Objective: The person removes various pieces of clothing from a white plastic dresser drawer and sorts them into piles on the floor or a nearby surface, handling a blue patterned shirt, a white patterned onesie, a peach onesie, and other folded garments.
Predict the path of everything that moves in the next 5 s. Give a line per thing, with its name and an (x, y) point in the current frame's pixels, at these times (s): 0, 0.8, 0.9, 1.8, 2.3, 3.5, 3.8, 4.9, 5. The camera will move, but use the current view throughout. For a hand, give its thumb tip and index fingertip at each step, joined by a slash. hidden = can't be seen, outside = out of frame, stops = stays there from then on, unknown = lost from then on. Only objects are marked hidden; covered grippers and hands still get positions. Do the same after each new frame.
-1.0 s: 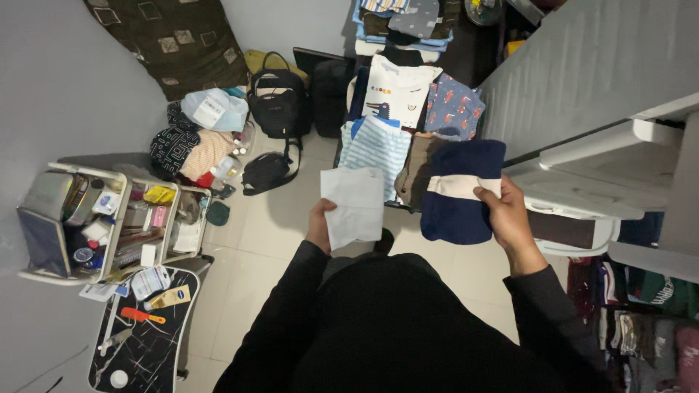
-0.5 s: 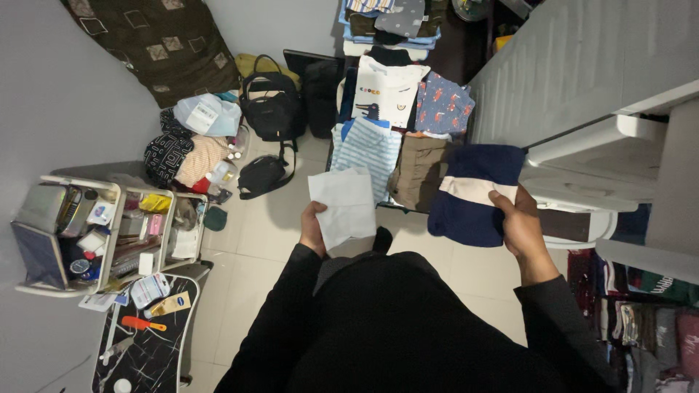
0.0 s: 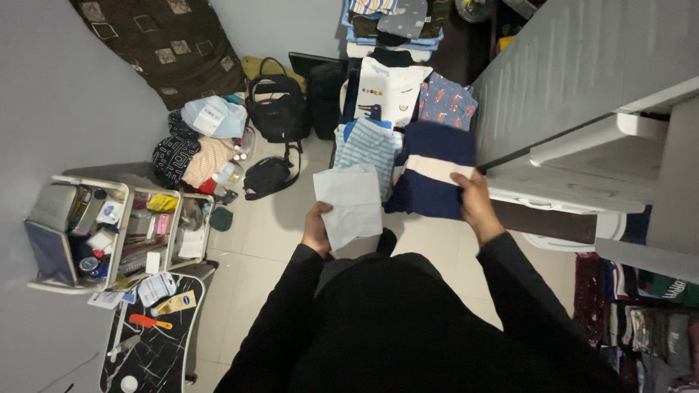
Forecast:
folded navy garment with cream stripe: (433, 171) (435, 165) (438, 165) (447, 161) stops
folded plain white garment: (348, 205) (364, 206) (364, 208) (389, 197) (407, 215) (427, 174) (427, 172) (412, 145) (412, 145)
left hand: (328, 206)/(347, 197) (340, 206)/(360, 200) (342, 206)/(363, 200) (324, 191)/(362, 183) (386, 213)/(384, 204) (393, 212)/(401, 218) (357, 211)/(360, 214) (321, 145)/(312, 121) (324, 137)/(320, 111)
right hand: (454, 175)/(452, 165) (415, 189)/(423, 159) (415, 191)/(424, 161) (412, 204)/(411, 195) (425, 206)/(420, 182) (425, 153)/(426, 129) (416, 166)/(424, 140) (374, 98)/(373, 85) (397, 86)/(398, 68)

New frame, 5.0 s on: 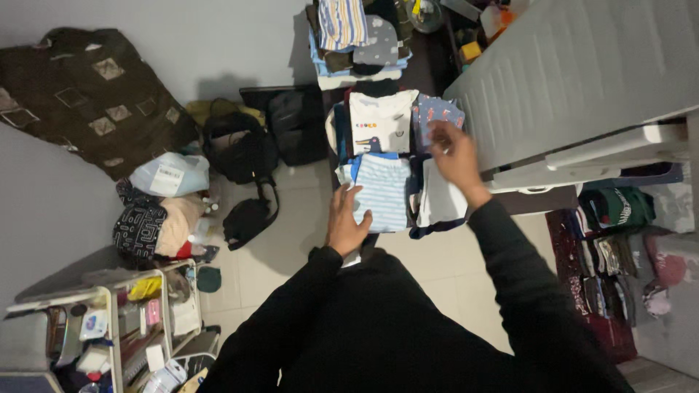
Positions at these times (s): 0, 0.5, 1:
left hand: (368, 212)/(357, 186) (397, 179)/(403, 154) (390, 171)/(393, 139)
right hand: (433, 146)/(430, 128) (435, 119)/(437, 88) (429, 124)/(425, 93)

